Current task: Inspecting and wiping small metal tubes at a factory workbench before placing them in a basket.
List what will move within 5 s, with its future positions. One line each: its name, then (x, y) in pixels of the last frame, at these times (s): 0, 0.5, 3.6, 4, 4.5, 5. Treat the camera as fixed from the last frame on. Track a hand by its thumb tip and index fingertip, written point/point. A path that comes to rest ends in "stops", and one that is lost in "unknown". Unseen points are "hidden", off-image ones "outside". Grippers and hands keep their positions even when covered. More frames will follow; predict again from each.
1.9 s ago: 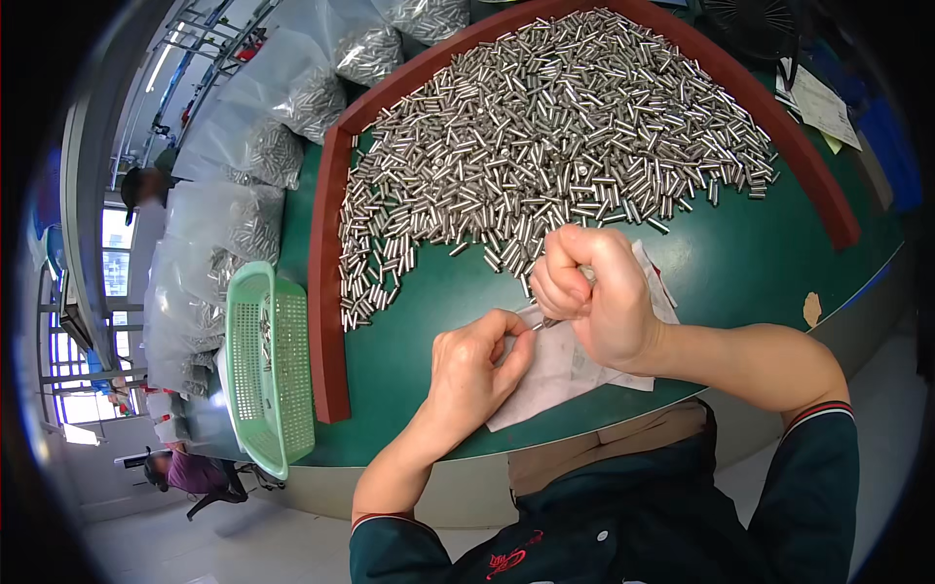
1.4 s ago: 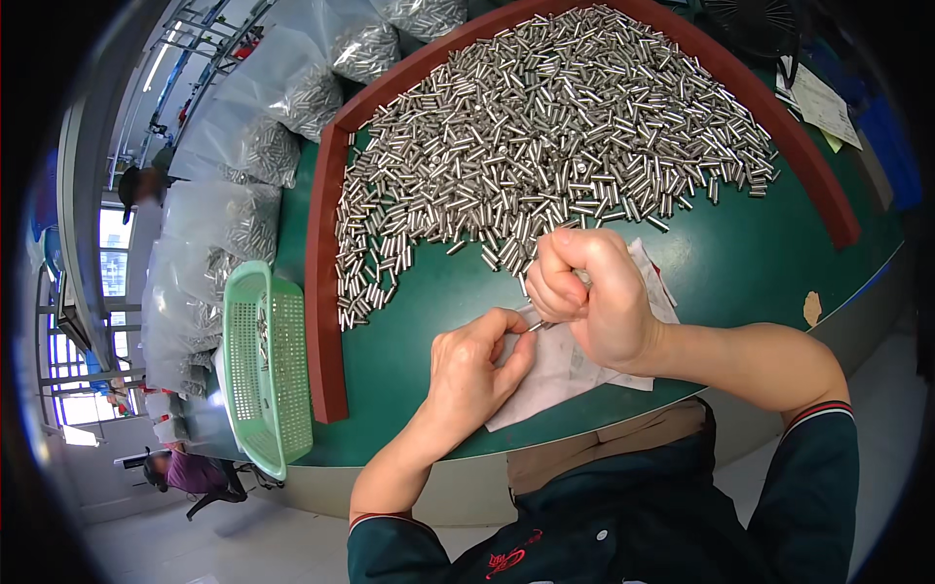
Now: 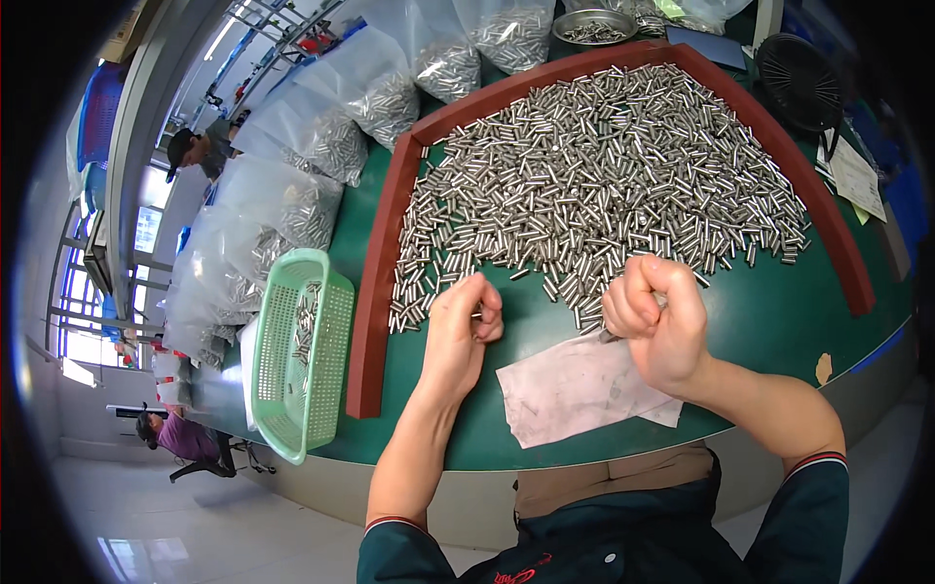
small silver metal tube: hidden hidden (520, 302) (567, 346) (580, 353) (584, 351)
left hand: (484, 285)/(498, 300) (528, 279)/(514, 275) (515, 309)/(513, 300) (556, 336)/(555, 337) (577, 363)/(572, 353) (574, 360)/(569, 355)
right hand: (644, 258)/(655, 316) (636, 264)/(650, 312) (640, 253)/(654, 307) (641, 260)/(655, 309) (626, 274)/(642, 325) (622, 273)/(640, 326)

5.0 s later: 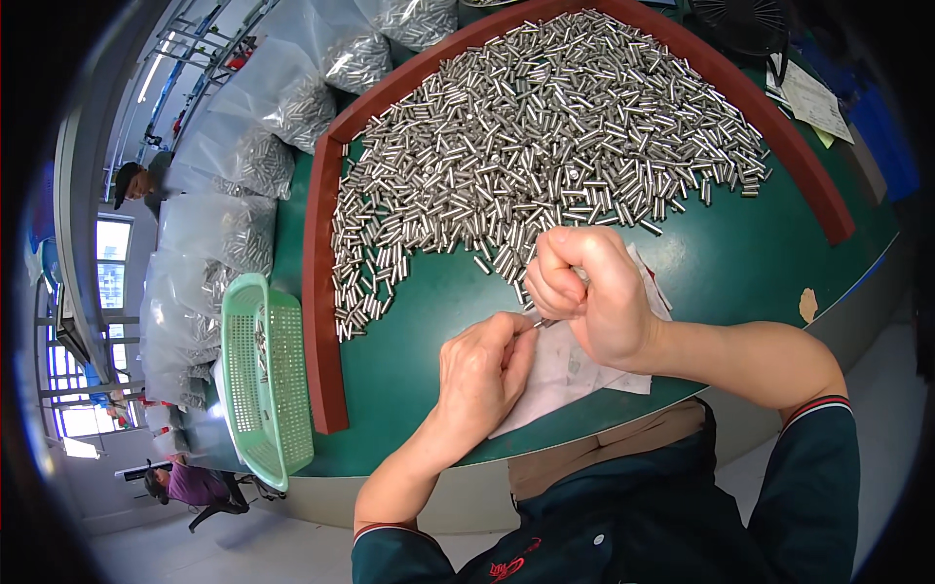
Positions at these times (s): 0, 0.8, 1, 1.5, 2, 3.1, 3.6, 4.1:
small dark metal hand tool: (548, 321) (554, 309) (555, 305) (559, 298) (560, 298) hidden hidden hidden
small silver metal tube: (535, 326) (497, 317) (486, 314) (487, 298) (488, 284) (531, 330) (523, 324) (463, 292)
left hand: (527, 337)/(519, 333) (523, 333)/(514, 337) (484, 315)/(486, 317) (427, 273)/(453, 293) (481, 290)/(470, 287) (520, 340)/(514, 341) (511, 332)/(502, 339) (449, 291)/(458, 288)
right hand: (551, 237)/(585, 292) (546, 252)/(578, 303) (584, 198)/(610, 263) (580, 201)/(608, 255) (578, 197)/(605, 256) (548, 252)/(579, 306) (539, 272)/(567, 316) (543, 252)/(573, 303)

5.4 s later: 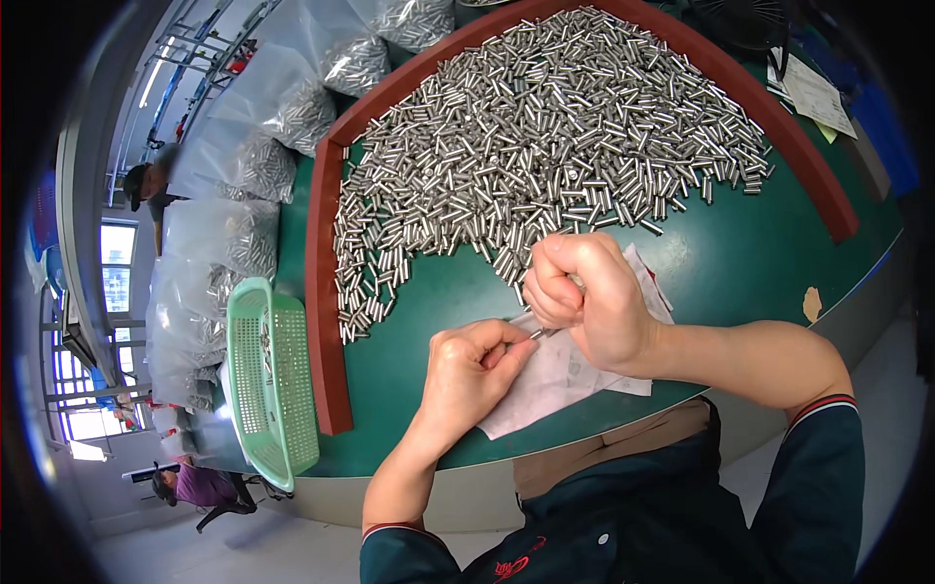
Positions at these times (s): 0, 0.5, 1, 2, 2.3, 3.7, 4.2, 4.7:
small silver metal tube: (535, 334) (534, 334) hidden hidden (489, 326) (422, 268) (439, 267) (425, 267)
right hand: (546, 244)/(580, 299) (548, 246)/(582, 297) (550, 254)/(581, 306) (536, 290)/(558, 328) (545, 278)/(574, 321) (544, 261)/(578, 308) (542, 257)/(579, 304) unknown

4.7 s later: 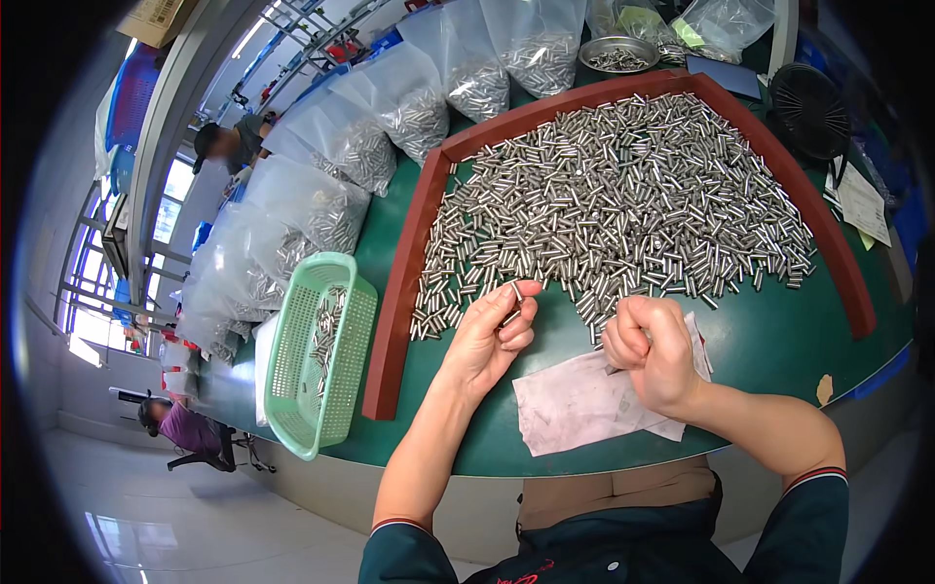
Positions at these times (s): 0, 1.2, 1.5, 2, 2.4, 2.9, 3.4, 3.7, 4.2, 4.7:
small silver metal tube: hidden hidden hidden (530, 294) (593, 370) stops
left hand: (504, 287)/(530, 288) (460, 282)/(454, 267) (503, 289)/(501, 279) (523, 301)/(521, 294) (582, 374)/(579, 371) stops

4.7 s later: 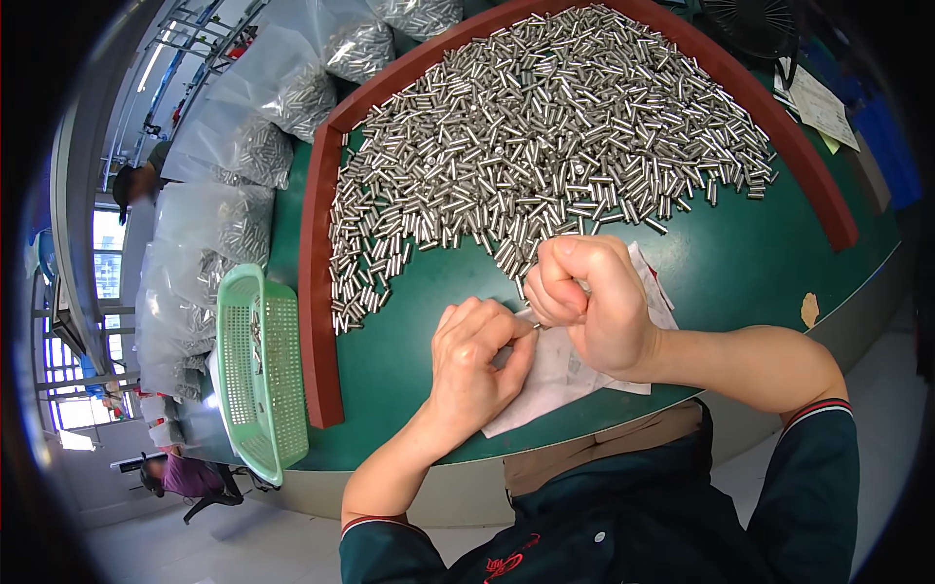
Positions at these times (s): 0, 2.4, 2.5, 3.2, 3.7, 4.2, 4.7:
left hand: (522, 335)/(517, 339) (423, 246)/(420, 253) (411, 247)/(416, 250) (449, 270)/(453, 264) (477, 297)/(478, 296) (363, 275)/(392, 290) (396, 269)/(385, 268)

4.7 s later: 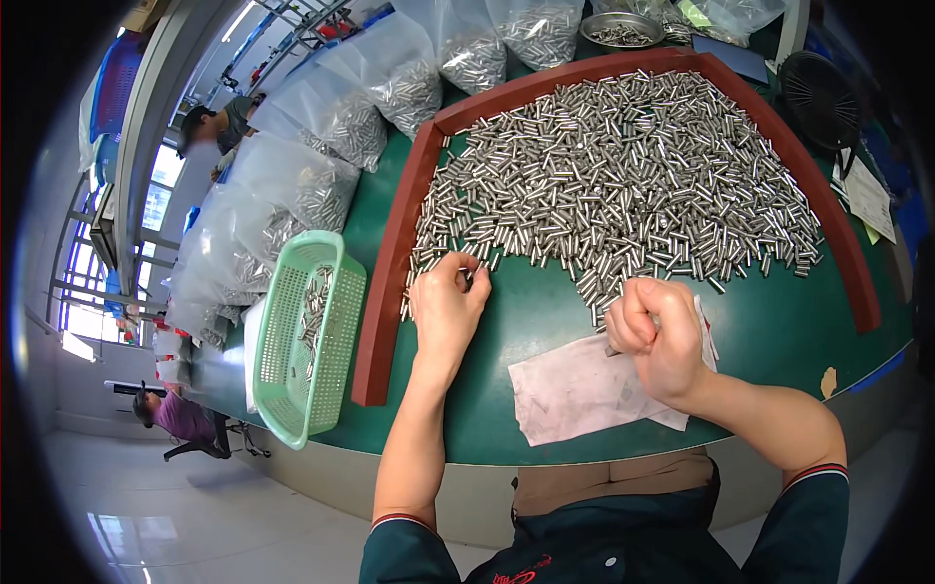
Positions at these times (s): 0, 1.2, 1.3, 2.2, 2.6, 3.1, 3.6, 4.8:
small silver metal tube: hidden (538, 297) (533, 291) (530, 283) (534, 281) (568, 349) (587, 357) hidden
left hand: (477, 275)/(466, 271) (527, 303)/(528, 292) (525, 298)/(527, 287) (533, 290)/(531, 282) (524, 277)/(538, 284) (568, 360)/(568, 348) (575, 364)/(565, 365) (577, 361)/(566, 365)

